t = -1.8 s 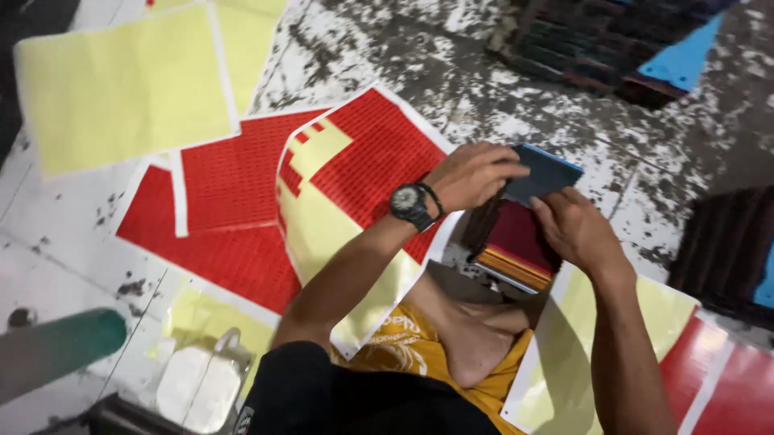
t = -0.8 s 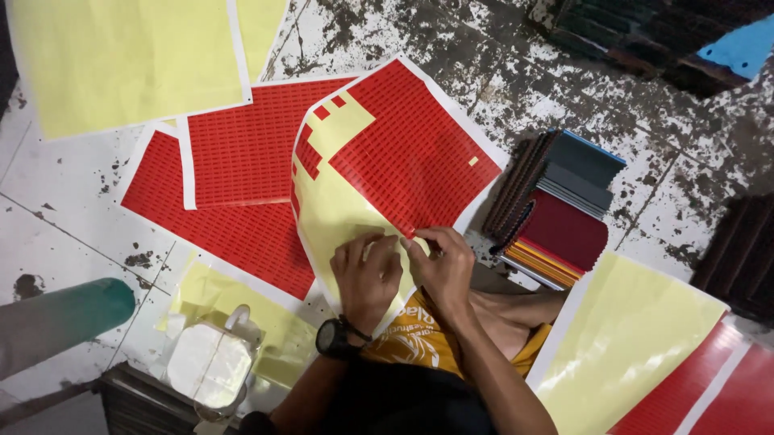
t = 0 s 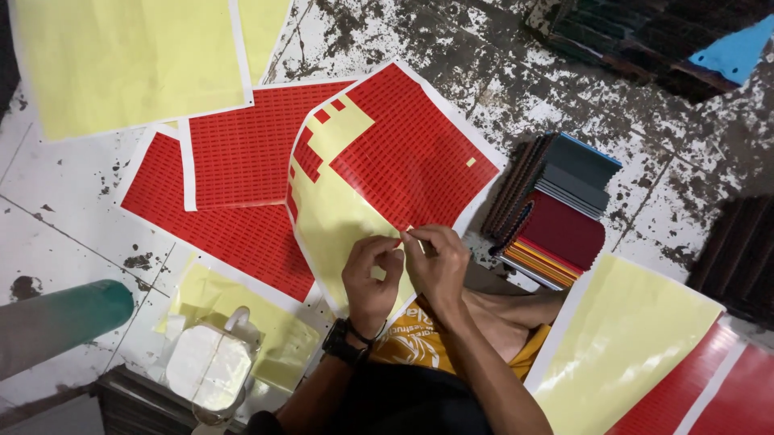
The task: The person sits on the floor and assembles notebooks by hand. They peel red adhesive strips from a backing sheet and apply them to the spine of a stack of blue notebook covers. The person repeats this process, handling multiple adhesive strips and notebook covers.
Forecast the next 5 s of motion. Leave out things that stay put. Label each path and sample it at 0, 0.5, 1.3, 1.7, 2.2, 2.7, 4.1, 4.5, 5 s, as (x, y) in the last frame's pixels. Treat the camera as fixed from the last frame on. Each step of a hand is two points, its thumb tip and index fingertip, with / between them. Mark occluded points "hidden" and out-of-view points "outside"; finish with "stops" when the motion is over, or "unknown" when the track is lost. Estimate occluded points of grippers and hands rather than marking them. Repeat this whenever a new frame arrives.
left hand: (397, 249)/(396, 240) (391, 243)/(369, 218) (394, 245)/(369, 211) (384, 240)/(362, 212) (386, 237)/(353, 207) (376, 234)/(349, 210) (328, 228)/(321, 205) (323, 212)/(322, 191) (537, 173)/(555, 185)
right hand: (402, 235)/(407, 233) (394, 232)/(413, 215) (420, 240)/(412, 216) (394, 229)/(405, 219) (405, 228)/(410, 212) (387, 224)/(396, 218) (386, 220)/(391, 216) (401, 236)/(404, 235) (579, 227)/(587, 213)

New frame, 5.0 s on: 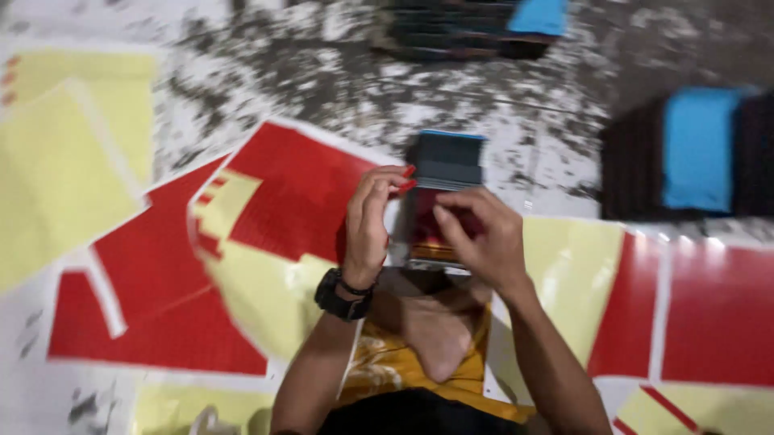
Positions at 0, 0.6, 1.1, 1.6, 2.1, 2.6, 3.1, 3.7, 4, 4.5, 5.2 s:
small red sticker: hidden (489, 189) (433, 144) (432, 144) (434, 146) hidden hidden hidden hidden hidden hidden
left hand: (382, 182)/(409, 184) (473, 169)/(479, 192) (398, 154)/(411, 146) (405, 152)/(422, 152) (408, 152)/(425, 151) (407, 165)/(422, 123) (398, 158)/(414, 138) (408, 151)/(424, 150) (398, 154)/(418, 138) (404, 153)/(425, 126) (403, 157)/(420, 151)
right hand: (438, 214)/(438, 200) (494, 199)/(490, 194) (442, 150)/(438, 150) (441, 150)/(436, 147) (453, 149)/(453, 145) (442, 162)/(439, 149) (442, 148)/(441, 152) (446, 156)/(448, 139) (450, 146)/(452, 147) (443, 157)/(438, 150) (440, 151)/(437, 151)

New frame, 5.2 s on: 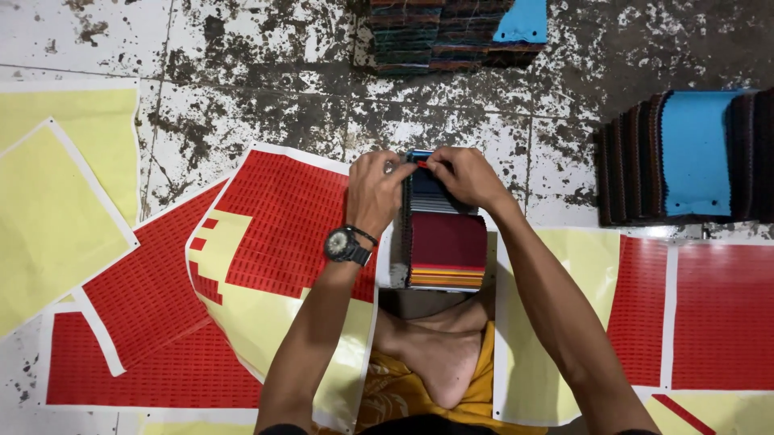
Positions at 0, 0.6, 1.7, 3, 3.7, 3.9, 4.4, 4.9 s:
small red sticker: hidden hidden hidden hidden hidden hidden (422, 184) (425, 165)
left hand: (394, 176)/(410, 169) (389, 180)/(407, 163) (409, 173)/(418, 148) (389, 174)/(403, 162) (436, 141)/(435, 135) (437, 143)/(429, 134) (427, 142)/(418, 134) (395, 174)/(406, 167)
right hand: (431, 168)/(428, 168) (444, 163)/(450, 166) (431, 185)/(424, 182) (450, 161)/(454, 170) (425, 188)/(418, 184) (423, 191)/(417, 185) (428, 190)/(426, 190) (435, 173)/(435, 171)

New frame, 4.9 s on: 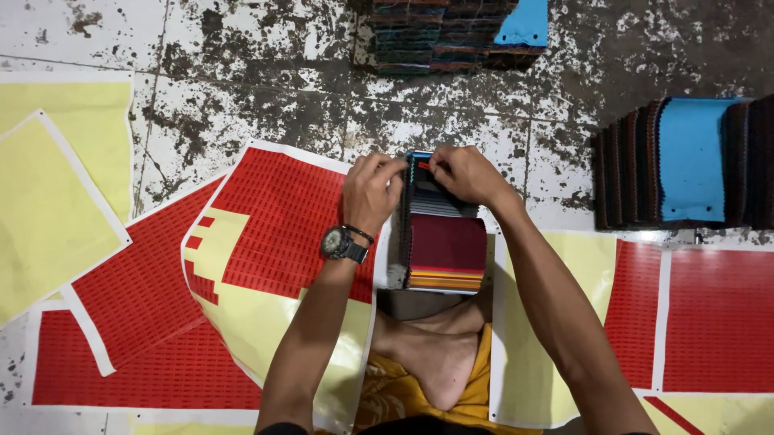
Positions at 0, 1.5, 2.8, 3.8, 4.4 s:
left hand: (393, 174)/(405, 167) (421, 127)/(439, 128) (399, 174)/(410, 171) (404, 182)/(416, 184) (419, 167)/(436, 166)
right hand: (434, 173)/(434, 172) (426, 186)/(418, 182) (429, 170)/(428, 169) (435, 169)/(438, 165) (445, 195)/(436, 189)

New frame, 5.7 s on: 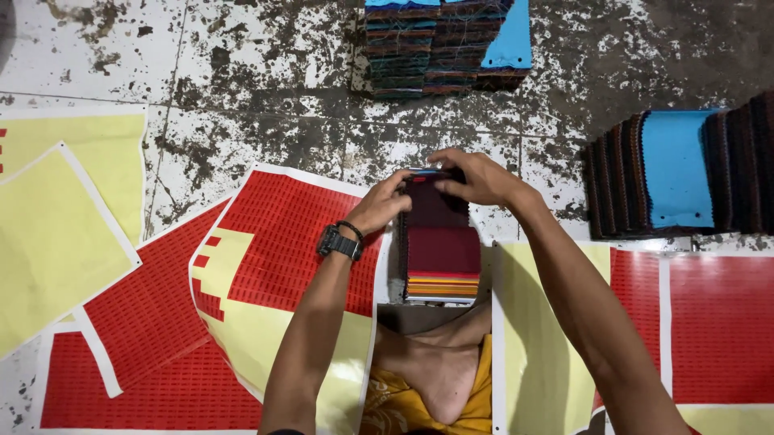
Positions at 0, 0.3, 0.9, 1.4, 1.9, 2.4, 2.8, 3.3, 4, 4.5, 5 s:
fabric swatch book with blue cover: (440, 234) (439, 235) (444, 258) (444, 266) (443, 247) (439, 225) (438, 228) (439, 229) (454, 198) outside outside
left hand: (415, 215)/(420, 182) (424, 199)/(422, 179) (423, 263)/(436, 243) (419, 262)/(434, 246) (427, 225)/(432, 203) (428, 171)/(412, 154) (427, 183)/(416, 150) (434, 185)/(421, 156) (433, 247)/(402, 194) outside outside
right hand: (437, 189)/(427, 159) (448, 190)/(448, 158) (445, 278)/(470, 270) (456, 286)/(453, 301) (485, 238)/(457, 236) (465, 188)/(461, 178) (454, 205)/(456, 182) (469, 194)/(471, 186) (476, 144)/(483, 139) outside outside

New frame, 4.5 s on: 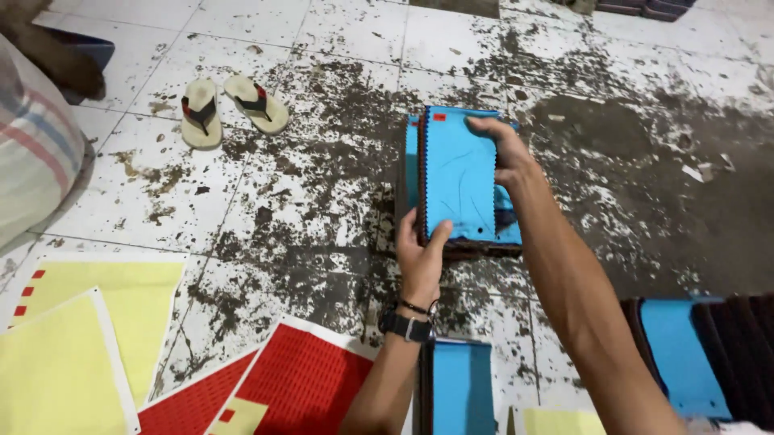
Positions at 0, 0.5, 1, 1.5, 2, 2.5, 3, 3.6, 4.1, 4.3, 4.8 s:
fabric swatch book with blue cover: (460, 174) (437, 153) (441, 151) (443, 151) (441, 153) (438, 158) hidden hidden hidden hidden hidden
half-used red and yellow sticker sheet: (568, 423) (568, 423) (568, 423) (568, 423) (568, 423) (568, 423) (568, 423) outside outside outside outside
left hand: (445, 223)/(416, 208) (428, 187)/(400, 184) (425, 190)/(403, 187) (409, 139)/(396, 123) (417, 137)/(402, 105) (405, 129)/(387, 117) (425, 271)/(430, 267) outside outside outside outside
right hand: (468, 122)/(451, 130) (436, 109)/(445, 110) (452, 103)/(448, 115) (464, 99)/(472, 89) (449, 123)/(446, 104) (450, 130)/(460, 99) (543, 329)/(541, 313) outside outside outside outside

